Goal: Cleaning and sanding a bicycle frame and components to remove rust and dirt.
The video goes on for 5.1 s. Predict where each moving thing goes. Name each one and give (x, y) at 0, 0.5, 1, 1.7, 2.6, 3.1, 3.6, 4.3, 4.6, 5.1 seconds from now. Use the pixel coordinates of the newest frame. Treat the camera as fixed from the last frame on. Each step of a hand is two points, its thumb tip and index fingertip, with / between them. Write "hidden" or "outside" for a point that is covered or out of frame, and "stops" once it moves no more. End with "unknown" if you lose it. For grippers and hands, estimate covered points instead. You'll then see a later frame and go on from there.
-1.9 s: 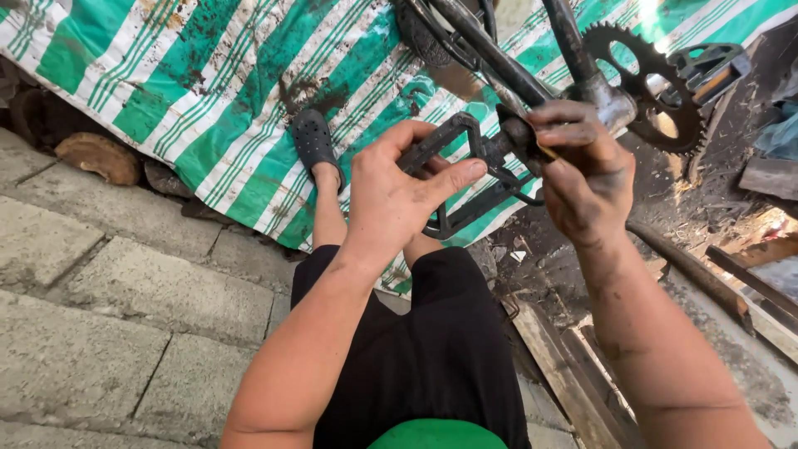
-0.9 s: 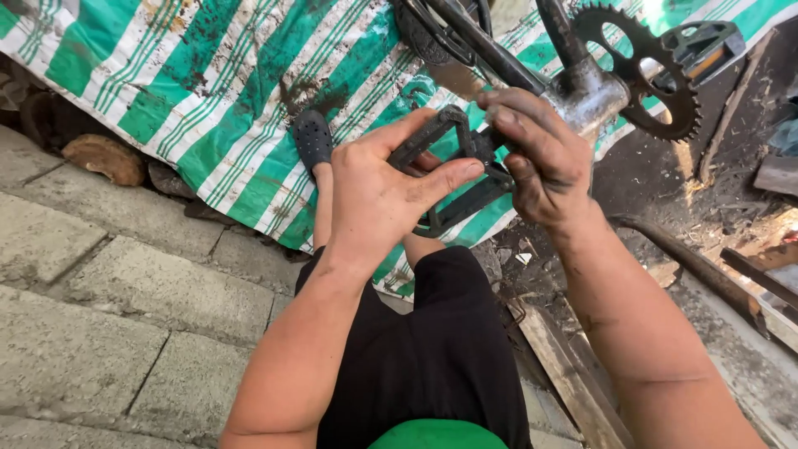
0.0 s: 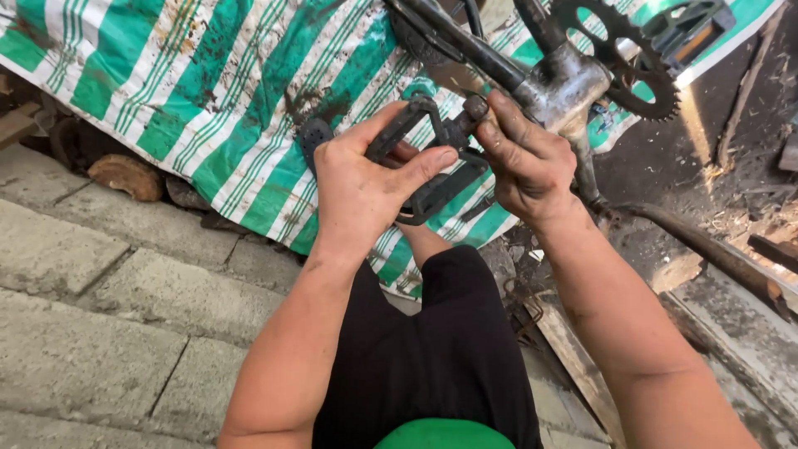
folded piece of sandpaper: hidden (476, 114) (472, 110) (469, 105) (472, 89) (480, 110) (509, 125) (461, 78) (601, 122) (550, 123)
black bicycle pedal on its crank arm: (431, 160) (430, 160) (426, 164) (438, 171) (441, 143) (425, 133) (417, 121) (413, 121) (408, 114) (409, 114)
left hand: (446, 156)/(408, 103) (446, 154)/(411, 106) (451, 158)/(421, 113) (455, 168)/(416, 112) (489, 199)/(417, 67) (448, 171)/(426, 66) (455, 159)/(427, 84) (442, 157)/(420, 78) (441, 146)/(414, 75) (442, 143)/(417, 80)
right hand: (487, 144)/(484, 131) (488, 139)/(474, 117) (485, 144)/(477, 125) (481, 135)/(469, 120) (492, 138)/(489, 94) (501, 142)/(486, 105) (503, 150)/(512, 125) (477, 123)/(465, 93) (583, 150)/(594, 135) (524, 158)/(518, 125)

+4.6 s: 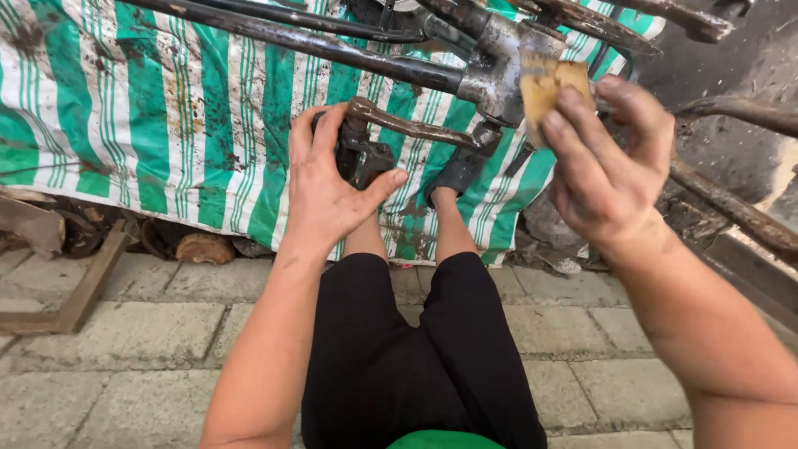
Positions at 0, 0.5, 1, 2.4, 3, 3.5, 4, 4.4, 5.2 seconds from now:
folded piece of sandpaper: (552, 92) (505, 102) (532, 35) (505, 34) (513, 85) (502, 96) (520, 66) (550, 75) (512, 163)
black bicycle pedal on its crank arm: (357, 152) (354, 156) (356, 154) (359, 162) (358, 169) (354, 171) (361, 177) (363, 169) (356, 162)
left hand: (401, 170)/(350, 108) (400, 168)/(346, 122) (404, 173)/(350, 123) (410, 175)/(351, 134) (410, 172)/(349, 141) (410, 173)/(349, 143) (418, 171)/(354, 144) (422, 175)/(350, 141) (403, 170)/(343, 132)
right hand: (546, 127)/(545, 115) (492, 150)/(471, 118) (530, 106)/(497, 50) (531, 105)/(485, 11) (528, 140)/(483, 84) (525, 149)/(485, 103) (520, 126)/(529, 70) (508, 148)/(532, 90) (518, 171)/(533, 149)

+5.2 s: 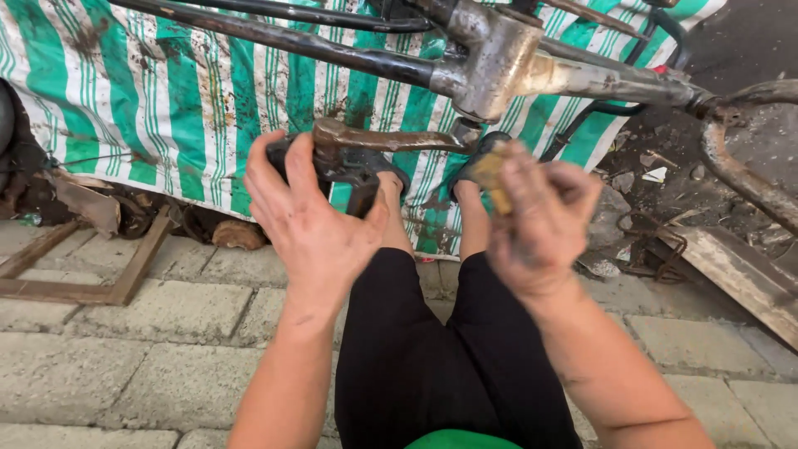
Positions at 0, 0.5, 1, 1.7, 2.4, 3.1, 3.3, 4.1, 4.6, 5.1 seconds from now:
folded piece of sandpaper: (491, 175) (394, 150) (521, 167) (472, 140) (644, 142) (638, 98) (642, 98) (658, 99) hidden hidden
black bicycle pedal on its crank arm: (327, 172) (339, 187) (331, 165) (331, 169) (327, 179) (343, 197) (358, 198) (354, 197) (348, 197) (344, 195)
left hand: (378, 180)/(312, 142) (391, 194)/(318, 149) (377, 191)/(320, 136) (373, 196)/(313, 138) (370, 205)/(310, 151) (368, 210)/(310, 161) (377, 211)/(325, 170) (373, 209)/(319, 174) stops
right hand: (502, 182)/(510, 161) (432, 188)/(399, 152) (533, 189)/(513, 192) (427, 153)/(444, 134) (632, 147)/(641, 117) (608, 138)/(645, 73) (506, 143)/(537, 62) (629, 134)/(657, 76) (586, 140)/(604, 70) (568, 138)/(594, 63)

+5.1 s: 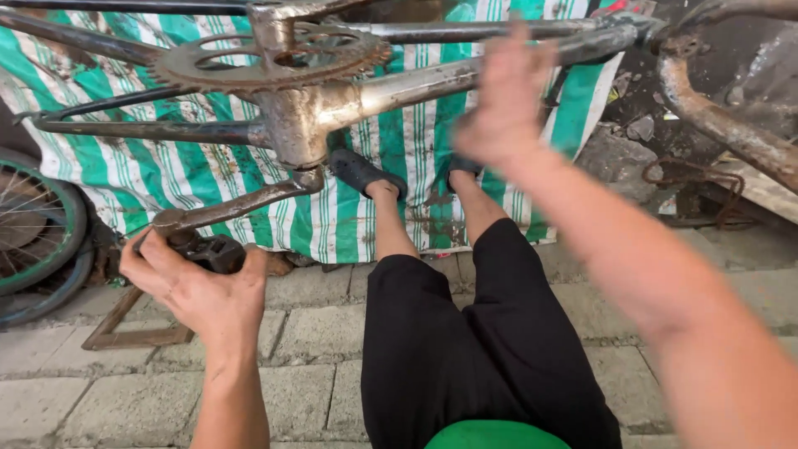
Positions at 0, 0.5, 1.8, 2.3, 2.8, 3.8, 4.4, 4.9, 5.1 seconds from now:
folded piece of sandpaper: hidden hidden hidden hidden (497, 159) (633, 300) outside outside outside
black bicycle pedal on its crank arm: (202, 252) (232, 243) hidden (248, 207) (428, 255) (428, 255) (428, 255) hidden hidden
right hand: (465, 126)/(466, 43) (504, 103)/(528, 33) (542, 84)/(563, 26) (526, 74)/(519, 61) (502, 159)/(509, 144) (615, 283)/(653, 311) outside (86, 8)/(81, 17) outside

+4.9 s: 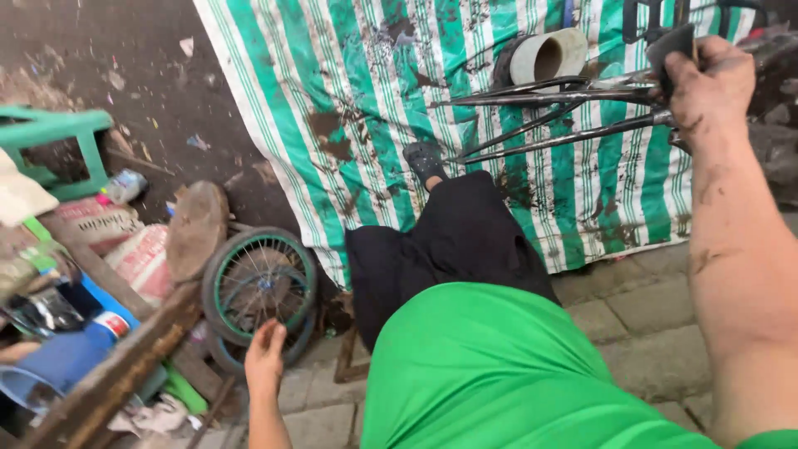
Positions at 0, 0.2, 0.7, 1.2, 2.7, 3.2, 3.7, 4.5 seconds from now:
folded piece of sandpaper: (671, 55) (670, 72) (502, 209) (505, 162) (512, 71) (507, 71) (477, 37) outside
blue-handled hand tool: (569, 12) (569, 12) (569, 12) (569, 12) (569, 12) (554, 23) outside hidden
left hand: (283, 328)/(278, 322) (254, 351)/(250, 347) (27, 188)/(34, 185) outside outside (531, 7)/(528, 9) outside outside
right hand: (671, 60)/(672, 63) (668, 67)/(672, 60) (519, 203)/(526, 196) (497, 156)/(515, 160) (514, 69)/(514, 71) (511, 64)/(508, 65) (467, 47)/(478, 40) outside

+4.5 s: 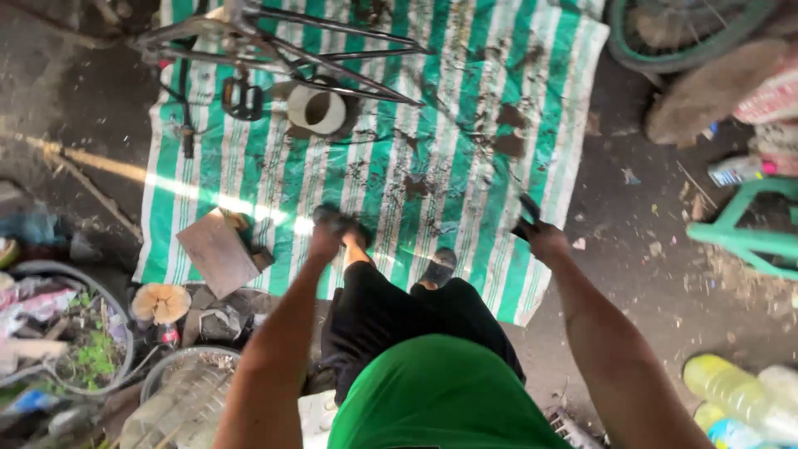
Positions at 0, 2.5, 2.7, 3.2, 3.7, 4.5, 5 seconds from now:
folded piece of sandpaper: (526, 217) outside outside (728, 106) (702, 83) (376, 22) (294, 12)
left hand: (349, 224)/(338, 213) (602, 135)/(576, 132) (584, 148)/(561, 142) (474, 246)/(454, 246) (419, 312)/(415, 316) (362, 224)/(349, 232) (280, 20)/(232, 0)
right hand: (522, 238)/(520, 224) outside outside (732, 105)/(741, 114) (717, 84)/(683, 89) (385, 26)/(375, 10) (316, 36)/(297, 1)

